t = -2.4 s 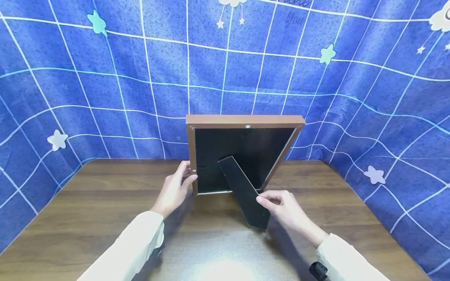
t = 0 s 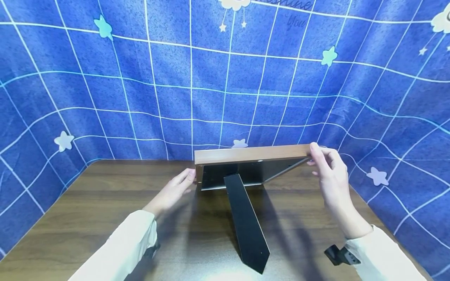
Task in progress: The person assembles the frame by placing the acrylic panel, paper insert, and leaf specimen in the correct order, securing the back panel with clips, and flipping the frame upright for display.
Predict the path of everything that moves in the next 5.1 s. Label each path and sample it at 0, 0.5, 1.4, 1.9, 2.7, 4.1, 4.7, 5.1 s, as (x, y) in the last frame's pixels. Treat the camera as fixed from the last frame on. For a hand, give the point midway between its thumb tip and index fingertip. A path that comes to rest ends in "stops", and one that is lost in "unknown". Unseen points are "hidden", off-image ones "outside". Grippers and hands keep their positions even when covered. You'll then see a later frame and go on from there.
left hand: (192, 172) (194, 175) (201, 193) (202, 196) (214, 210) (219, 215) (235, 224) (241, 225)
right hand: (306, 148) (303, 152) (304, 140) (300, 144) (293, 140) (281, 158) (297, 150) (294, 154)

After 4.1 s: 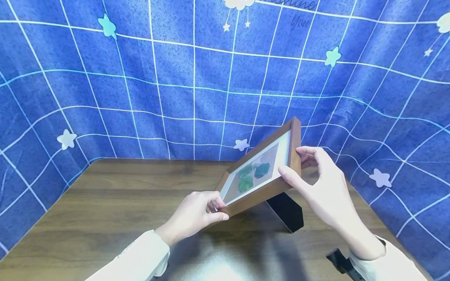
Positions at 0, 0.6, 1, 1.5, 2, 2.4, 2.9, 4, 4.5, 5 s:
brown wooden picture frame with green leaves: (259, 171) (255, 175) (255, 174) (256, 174) (257, 178) (256, 180) (254, 180) (253, 180) (248, 176) (242, 167)
left hand: (221, 215) (237, 225) (243, 226) (244, 225) (223, 199) (201, 176) (199, 177) (200, 189) (198, 194) (196, 188)
right hand: (284, 158) (300, 150) (297, 155) (285, 175) (292, 171) (299, 161) (296, 156) (282, 206) (279, 200) (274, 188)

